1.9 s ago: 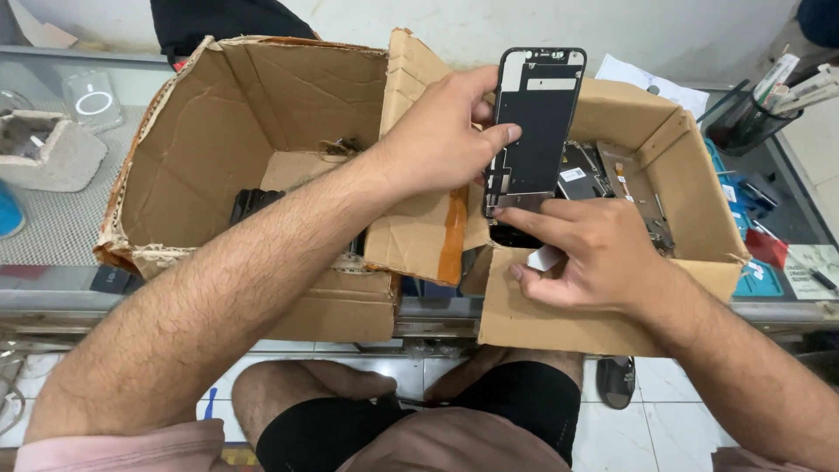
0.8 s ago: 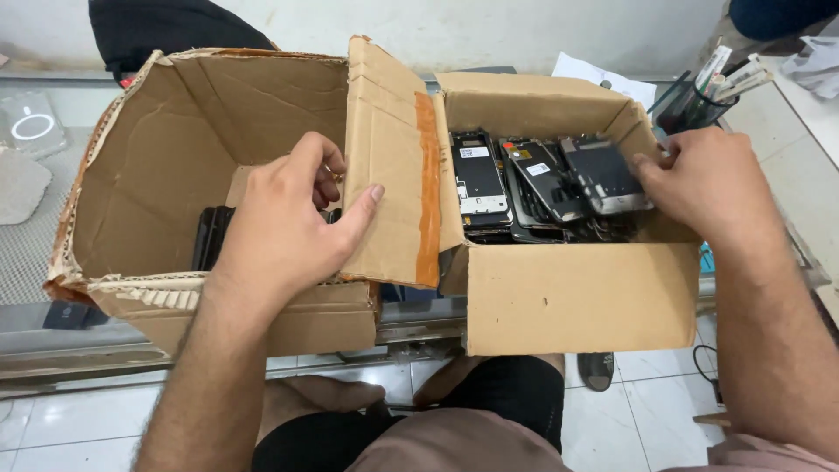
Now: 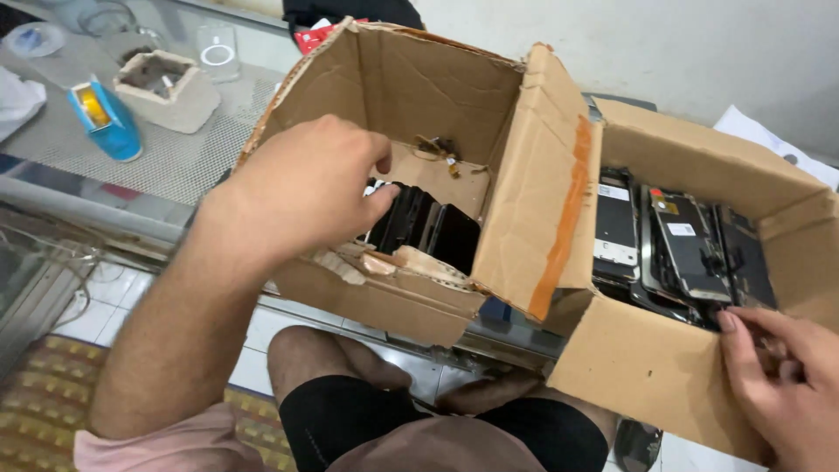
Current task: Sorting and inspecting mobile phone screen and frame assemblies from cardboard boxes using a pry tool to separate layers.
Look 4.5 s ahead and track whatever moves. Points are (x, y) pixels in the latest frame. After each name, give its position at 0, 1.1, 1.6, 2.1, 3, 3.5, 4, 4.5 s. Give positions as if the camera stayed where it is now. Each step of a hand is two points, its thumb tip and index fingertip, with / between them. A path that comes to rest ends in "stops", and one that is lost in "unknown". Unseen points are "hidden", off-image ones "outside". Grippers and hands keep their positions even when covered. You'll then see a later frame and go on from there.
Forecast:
black phone screen assembly: hidden hidden hidden hidden (409, 91) (769, 216) (747, 139) (683, 153)
thin metal pry tool: hidden hidden hidden hidden hidden outside outside (752, 173)
left hand: (392, 186)/(373, 179) (417, 196)/(435, 187) (425, 210)/(435, 183) (424, 216)/(424, 189) (388, 42)/(382, 51) (708, 318)/(685, 292) (735, 149)/(687, 78) (659, 140)/(680, 121)
right hand: (727, 319)/(729, 315) (728, 316)/(740, 304) (725, 314)/(740, 301) (722, 304)/(737, 300) (727, 309)/(730, 306) (787, 247)/(739, 254) (740, 207)/(731, 211) (725, 205)/(745, 175)

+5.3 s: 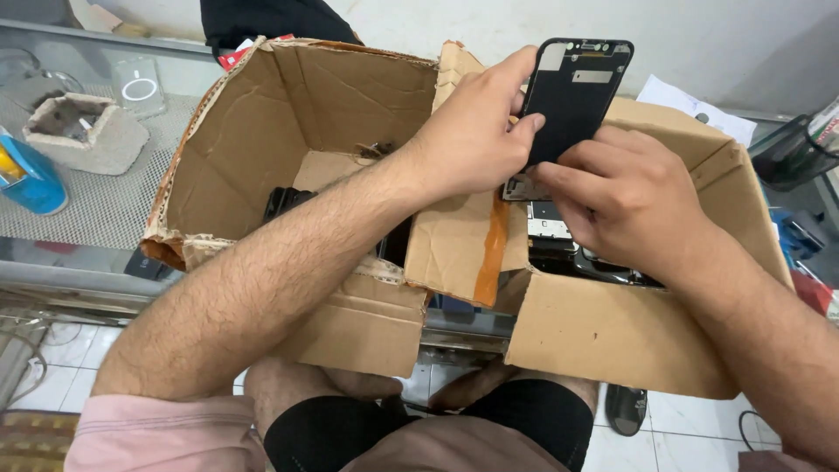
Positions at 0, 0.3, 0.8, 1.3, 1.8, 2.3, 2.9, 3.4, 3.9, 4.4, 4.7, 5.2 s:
thin metal pry tool: hidden hidden hidden hidden hidden hidden (577, 160) (670, 110) (562, 152) (560, 150) (556, 149) (548, 153)
left hand: (536, 117)/(547, 101) (529, 119)/(525, 101) (522, 120)/(527, 103) (519, 120)/(517, 106) (519, 120)/(523, 104) (516, 121)/(518, 106) (531, 120)/(557, 92) (536, 118)/(565, 90) (533, 120)/(543, 105) (528, 121)/(543, 104) (525, 122)/(547, 95) (520, 121)/(528, 108)
right hand: (555, 171)/(539, 177) (556, 173)/(535, 179) (558, 166)/(525, 172) (548, 166)/(523, 172) (545, 166)/(521, 174) (546, 160)/(510, 171) (601, 166)/(584, 153) (643, 124)/(643, 114) (534, 165)/(537, 162) (535, 162)/(538, 159) (531, 164)/(532, 162) (534, 157)/(523, 150)

